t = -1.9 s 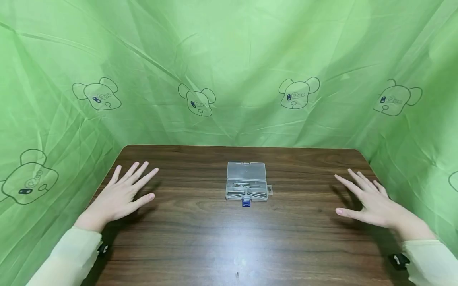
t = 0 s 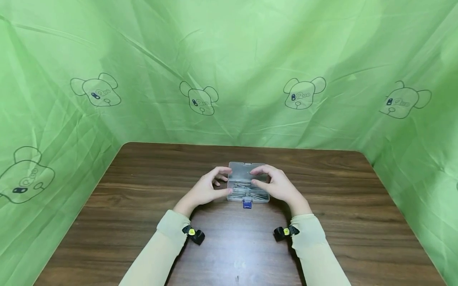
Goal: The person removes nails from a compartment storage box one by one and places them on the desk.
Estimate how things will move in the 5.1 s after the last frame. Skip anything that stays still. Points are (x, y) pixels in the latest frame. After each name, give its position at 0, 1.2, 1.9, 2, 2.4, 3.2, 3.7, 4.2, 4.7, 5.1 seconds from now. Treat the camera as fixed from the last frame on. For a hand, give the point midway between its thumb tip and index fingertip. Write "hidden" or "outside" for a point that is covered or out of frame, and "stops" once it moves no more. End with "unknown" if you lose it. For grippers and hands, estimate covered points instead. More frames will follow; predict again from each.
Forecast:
thin metal nail: hidden hidden hidden hidden hidden hidden hidden (249, 177) (261, 167) (278, 165)
right hand: (251, 179) (245, 184) (246, 185) (246, 185) (246, 185) (246, 186) (246, 186) (247, 179) (258, 168) (275, 164)

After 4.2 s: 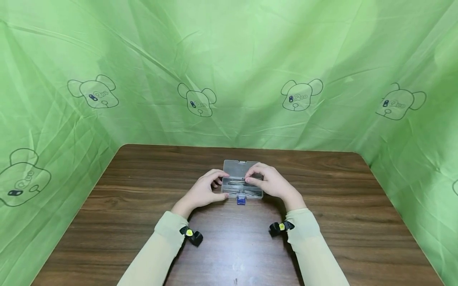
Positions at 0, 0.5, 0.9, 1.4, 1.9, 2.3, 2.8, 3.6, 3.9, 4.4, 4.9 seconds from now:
thin metal nail: (248, 179) (260, 168) (276, 167) (283, 169) (282, 176) (278, 178) stops
right hand: (245, 181) (257, 169) (274, 165) (283, 169) (280, 175) (277, 176) (277, 178) (276, 177) (277, 171) (263, 173) (238, 177)

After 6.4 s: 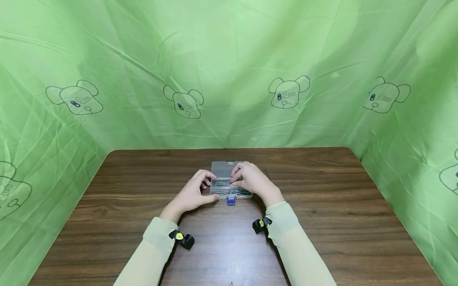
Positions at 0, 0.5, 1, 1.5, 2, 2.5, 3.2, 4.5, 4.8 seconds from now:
thin metal nail: hidden hidden (233, 180) (231, 172) (235, 169) (263, 160) (279, 169) (275, 176) (275, 176)
right hand: (229, 186) (231, 187) (230, 185) (229, 174) (233, 172) (262, 164) (280, 172) (277, 178) (276, 178)

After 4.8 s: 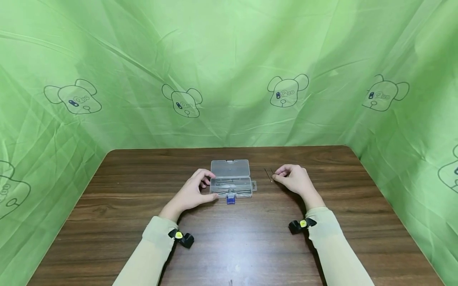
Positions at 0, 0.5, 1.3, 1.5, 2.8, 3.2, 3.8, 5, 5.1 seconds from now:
right hand: (275, 176) (276, 174) (249, 171) (236, 174) (225, 185) (226, 187) (227, 187) (226, 181) (226, 180)

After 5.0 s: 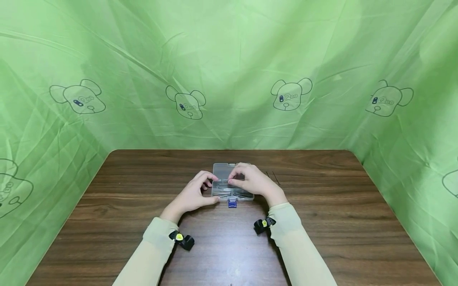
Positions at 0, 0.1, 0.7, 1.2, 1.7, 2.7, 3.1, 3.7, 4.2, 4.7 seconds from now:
thin metal nail: (230, 180) (230, 180) (231, 176) (234, 175) (236, 173) (255, 164) (277, 163) (286, 171) (282, 175) (282, 178)
right hand: (227, 183) (228, 182) (230, 178) (233, 177) (235, 176) (255, 166) (277, 164) (286, 173) (283, 176) (284, 177)

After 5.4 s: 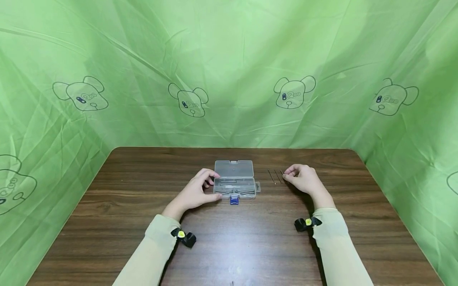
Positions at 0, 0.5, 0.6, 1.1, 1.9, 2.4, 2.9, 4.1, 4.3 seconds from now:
right hand: (285, 176) (286, 176) (285, 177) (286, 176) (264, 171) (237, 174) (232, 184) stops

